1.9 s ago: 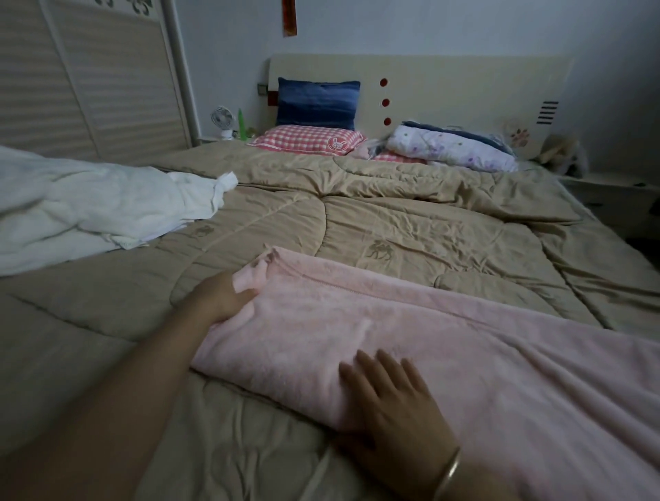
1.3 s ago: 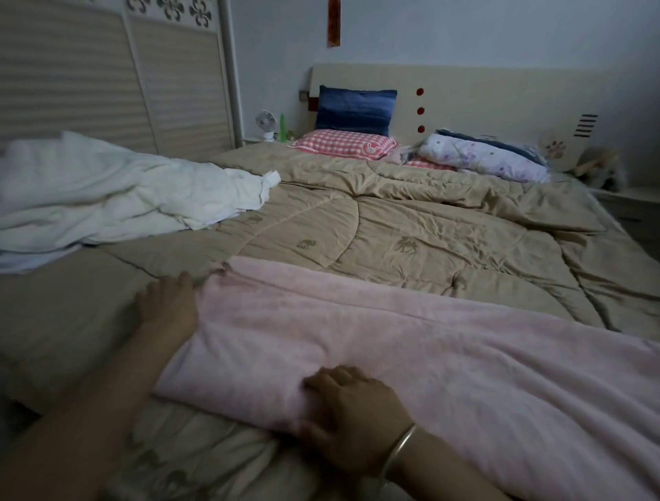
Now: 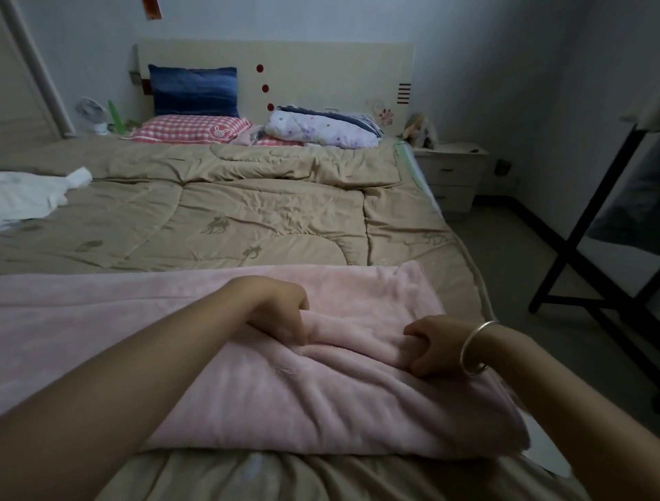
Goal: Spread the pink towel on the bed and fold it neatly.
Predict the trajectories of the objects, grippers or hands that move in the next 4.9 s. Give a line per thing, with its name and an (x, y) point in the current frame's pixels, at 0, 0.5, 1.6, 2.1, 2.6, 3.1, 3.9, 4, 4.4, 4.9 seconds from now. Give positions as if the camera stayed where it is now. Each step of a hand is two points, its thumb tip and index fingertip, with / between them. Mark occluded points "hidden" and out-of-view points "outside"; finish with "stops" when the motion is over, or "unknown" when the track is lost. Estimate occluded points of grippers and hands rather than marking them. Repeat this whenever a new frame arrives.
pink towel: (237, 367) (274, 353) (174, 351) (76, 349) (89, 355) (101, 358) (71, 363) (69, 364) (51, 363) (169, 325)
left hand: (303, 341)/(297, 333) (326, 297)/(312, 275) (322, 293)/(328, 302) (53, 337)/(63, 339) (153, 311)/(117, 315) (132, 321)/(108, 315) outside outside outside (190, 418)/(209, 345)
right hand: (413, 368)/(414, 355) (411, 292)/(421, 273) (338, 263)/(349, 246) (79, 361)/(100, 333) (188, 333)/(203, 307) (185, 347)/(193, 323) (58, 363)/(105, 318) (63, 359)/(108, 317) (144, 266)/(130, 282) (256, 264)/(249, 294)

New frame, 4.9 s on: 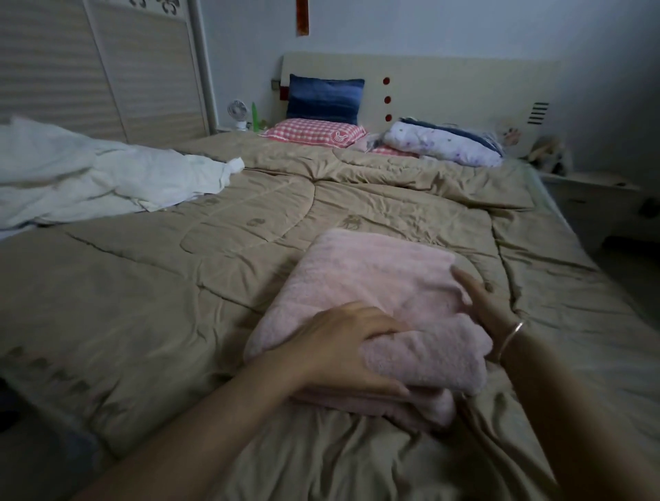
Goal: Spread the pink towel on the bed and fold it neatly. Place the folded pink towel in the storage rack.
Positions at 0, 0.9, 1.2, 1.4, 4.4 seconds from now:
pink towel: (371, 300) (363, 320) (361, 326) (359, 324) outside
left hand: (405, 379)/(411, 324) (440, 322)/(384, 263) (423, 313)/(394, 294) (308, 291)/(285, 291) outside
right hand: (446, 264)/(430, 289) (395, 246)/(388, 235) (385, 268)/(386, 263) (418, 272)/(440, 271) outside

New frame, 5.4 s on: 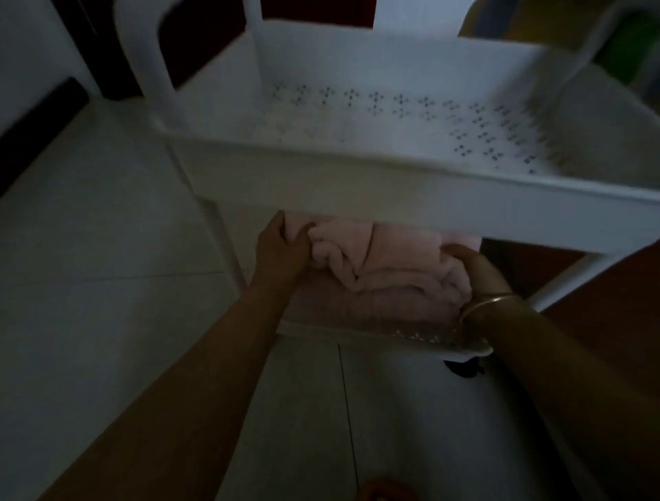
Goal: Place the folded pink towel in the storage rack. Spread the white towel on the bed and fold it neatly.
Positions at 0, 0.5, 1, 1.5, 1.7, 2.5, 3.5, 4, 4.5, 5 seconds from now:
pink towel: (376, 258) (374, 259) (372, 259) (365, 260) (395, 270) stops

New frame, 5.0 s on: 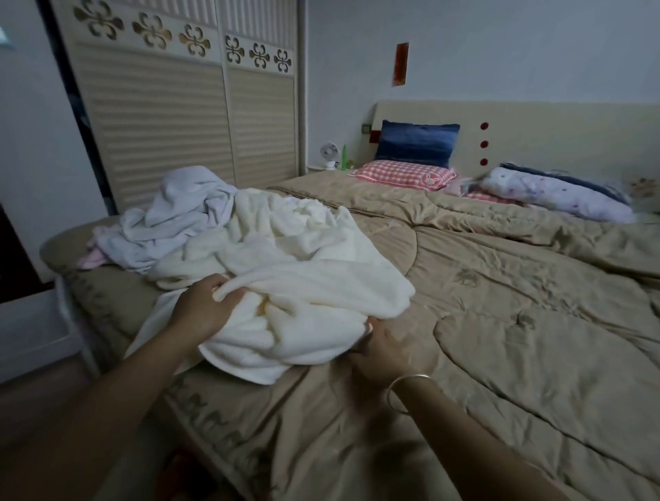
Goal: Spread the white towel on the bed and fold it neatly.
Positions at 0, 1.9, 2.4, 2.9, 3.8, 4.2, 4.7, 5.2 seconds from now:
white towel: (299, 300) (331, 350) (346, 339) (497, 390) (462, 398) outside (563, 493) (468, 371)
left hand: (238, 285)/(234, 294) (338, 370)/(332, 364) (376, 357)/(359, 359) outside outside outside (578, 433)/(580, 440) (473, 322)/(458, 305)
right hand: (345, 350)/(367, 314) (444, 355)/(445, 363) (456, 296)/(443, 305) outside outside outside outside (567, 329)/(551, 323)

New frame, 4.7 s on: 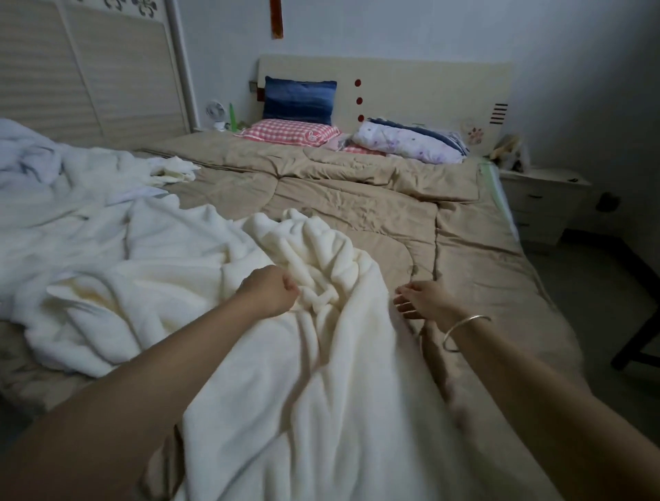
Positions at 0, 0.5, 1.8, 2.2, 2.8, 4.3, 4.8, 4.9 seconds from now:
white towel: (273, 331) (259, 276) (299, 293) (292, 308) (344, 354) (292, 303) (272, 300) (271, 303)
left hand: (289, 291)/(296, 296) (269, 239)/(262, 229) (404, 355)/(403, 358) (406, 444)/(397, 417) outside (155, 297)/(142, 279) (173, 298)/(179, 264) (197, 301)/(205, 274)
right hand: (402, 291)/(395, 300) (331, 233)/(327, 232) (464, 360)/(462, 367) (478, 398)/(492, 427) outside (243, 316)/(243, 312) (250, 333)/(264, 306) (237, 341)/(251, 312)

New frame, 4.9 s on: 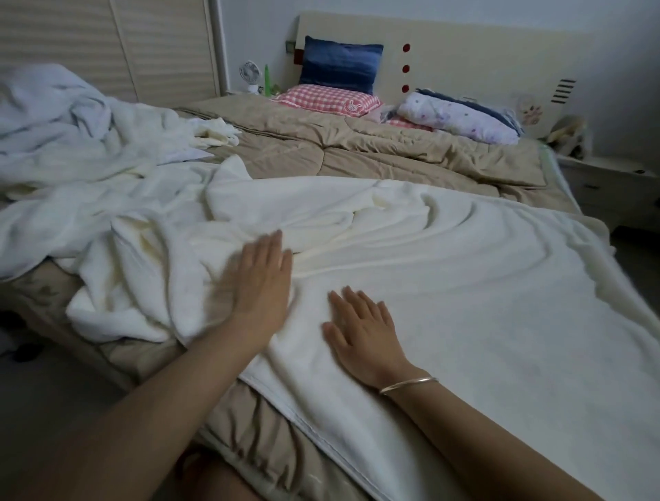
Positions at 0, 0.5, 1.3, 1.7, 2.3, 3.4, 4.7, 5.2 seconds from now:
white towel: (356, 284) (348, 287) (382, 301) (439, 288) (451, 283) (454, 238) (464, 244) (455, 237)
left hand: (276, 276)/(281, 247) (172, 310)/(193, 299) (507, 344)/(506, 310) (511, 305)/(508, 307) (531, 290)/(535, 289) (446, 199)/(442, 207) (430, 197)/(433, 183) (432, 197)/(433, 184)
right hand: (327, 323)/(331, 292) (222, 356)/(235, 345) (578, 355)/(581, 334) (647, 296)/(637, 296) (654, 306)/(657, 308) (540, 217)/(542, 226) (561, 216)/(558, 213) (521, 188)/(524, 184)

